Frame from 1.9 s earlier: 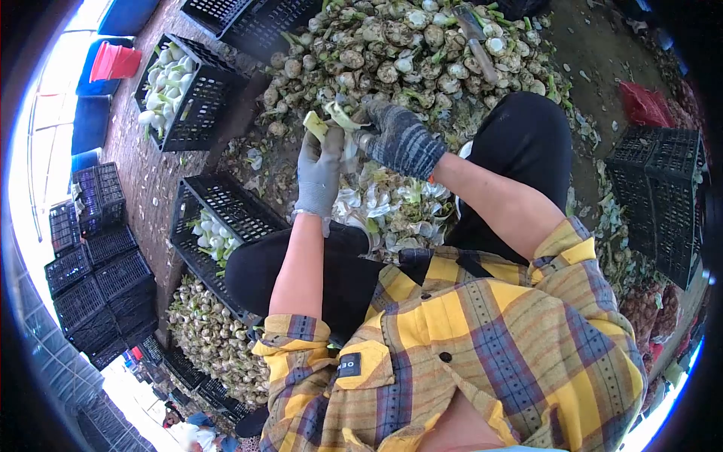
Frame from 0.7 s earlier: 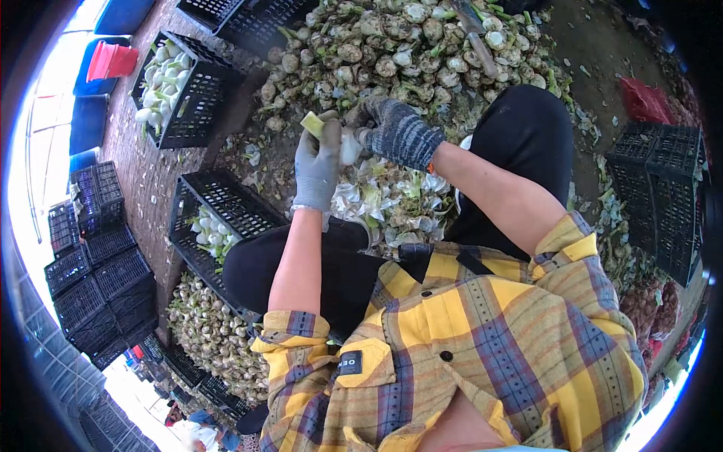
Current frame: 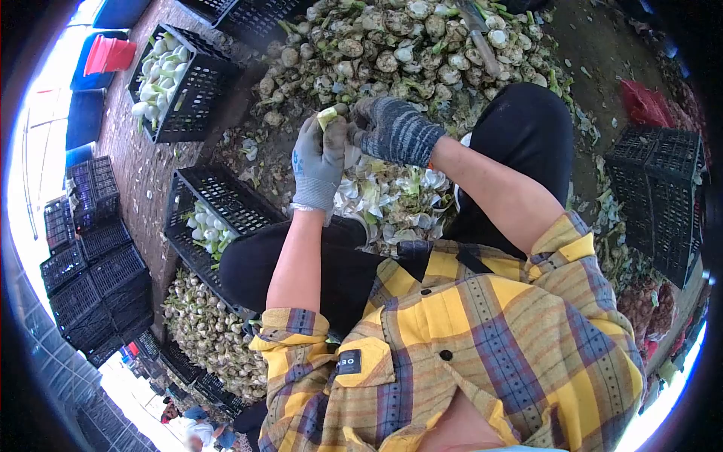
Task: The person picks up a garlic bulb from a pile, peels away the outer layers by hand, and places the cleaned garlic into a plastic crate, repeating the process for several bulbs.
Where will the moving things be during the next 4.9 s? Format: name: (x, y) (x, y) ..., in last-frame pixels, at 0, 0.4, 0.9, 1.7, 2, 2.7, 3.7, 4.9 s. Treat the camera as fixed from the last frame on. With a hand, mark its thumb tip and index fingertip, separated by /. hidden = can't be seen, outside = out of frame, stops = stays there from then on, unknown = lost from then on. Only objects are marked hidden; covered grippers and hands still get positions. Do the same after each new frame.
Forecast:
garlic bulb with green stem: (342, 138) (333, 128) (306, 129) (337, 141) (341, 143) (340, 140) (329, 135) (311, 135)
left hand: (332, 120)/(336, 111) (306, 104)/(322, 103) (273, 115)/(296, 108) (314, 110)/(334, 109) (334, 117)/(339, 110) (316, 114)/(330, 111) (300, 116)/(309, 100) (281, 117)/(304, 104)
right hand: (353, 133)/(359, 121) (360, 106)/(361, 102) (368, 105)/(367, 99) (351, 123)/(355, 129) (354, 133)/(364, 125) (353, 128)/(354, 129) (341, 114)/(342, 117) (348, 184)/(356, 180)

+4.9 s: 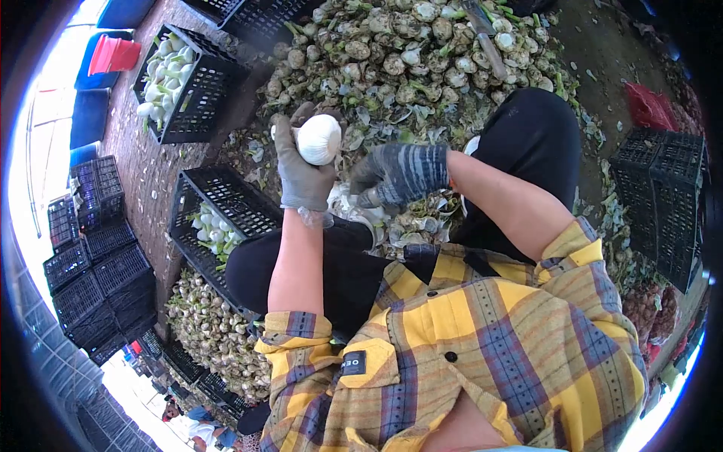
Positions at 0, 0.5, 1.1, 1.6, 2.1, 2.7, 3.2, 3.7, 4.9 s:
garlic bulb with green stem: (317, 138) (324, 149) (277, 142) (151, 105) (151, 105) (151, 105) (151, 105) hidden hidden
garlic bulb with green stem: hidden hidden hidden (275, 83) (275, 83) (272, 75) (346, 98) (352, 115) (350, 128)
left hand: (289, 121)/(312, 107) (302, 128)/(321, 123) (244, 135)/(260, 129) (197, 116)/(204, 121) (277, 69)/(258, 70) (273, 61)/(267, 62) (346, 87)/(336, 74) (369, 106)/(349, 88) (326, 103)/(330, 98)
right hand: (357, 189)/(364, 186) (362, 153)/(357, 144) (373, 187)/(370, 162) (367, 176)/(366, 159) (369, 168)/(359, 163) (374, 157)/(363, 153) (360, 123)/(367, 100) (360, 145)/(361, 126) (369, 112)/(369, 108)

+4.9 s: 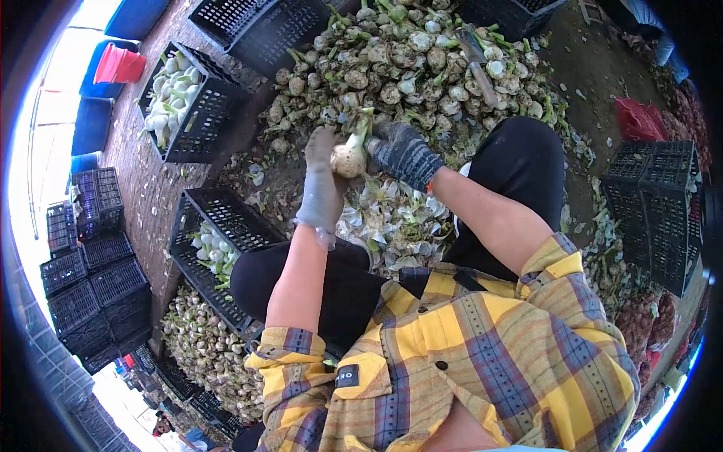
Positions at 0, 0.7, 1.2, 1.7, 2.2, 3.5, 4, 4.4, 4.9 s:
garlic bulb with green stem: (349, 157) (349, 153) (349, 157) (341, 158) (303, 164) (331, 161) (341, 159) (341, 159) (312, 159)
left hand: (329, 136)/(331, 130) (332, 138)/(350, 139) (335, 143)/(349, 145) (329, 141)/(340, 138) (271, 147)/(299, 143) (315, 137)/(322, 136) (321, 138)/(326, 128) (324, 142)/(326, 139) (291, 149)/(295, 139)
right hand: (367, 143)/(367, 139) (372, 140)/(365, 143) (372, 137)/(366, 142) (375, 132)/(364, 133) (369, 182)/(382, 177) (356, 166)/(369, 158) (365, 143)/(369, 139) (363, 147)/(365, 136) (378, 138)/(372, 131)

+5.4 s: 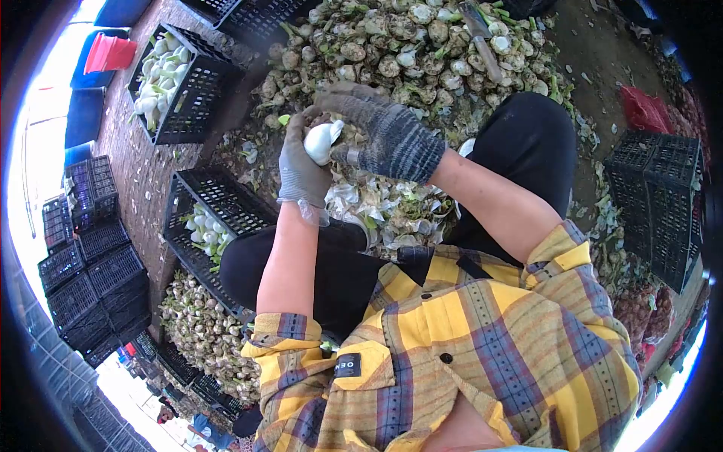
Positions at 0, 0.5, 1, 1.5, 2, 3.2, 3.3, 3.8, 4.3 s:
garlic bulb with green stem: (320, 141) (316, 137) (371, 124) (240, 124) (146, 101) (146, 101) (146, 101) hidden hidden
garlic bulb with dry stalk: hidden hidden hidden (263, 87) (263, 87) (270, 50) (284, 40) (364, 109) (360, 118)
left hand: (305, 121)/(312, 111) (313, 122)/(307, 109) (276, 122)/(302, 120) (207, 127)/(225, 116) (217, 104)/(224, 106) (264, 56)/(263, 49) (274, 48)/(278, 37) (345, 96)/(343, 83) (349, 109)/(339, 90)
right hand: (341, 151)/(332, 115) (350, 168)/(361, 143) (350, 142)/(366, 105) (355, 153)/(350, 119) (352, 151)/(347, 127) (365, 120)/(361, 126) (371, 111)/(360, 121) (375, 99)/(369, 107) (370, 112)/(364, 116)

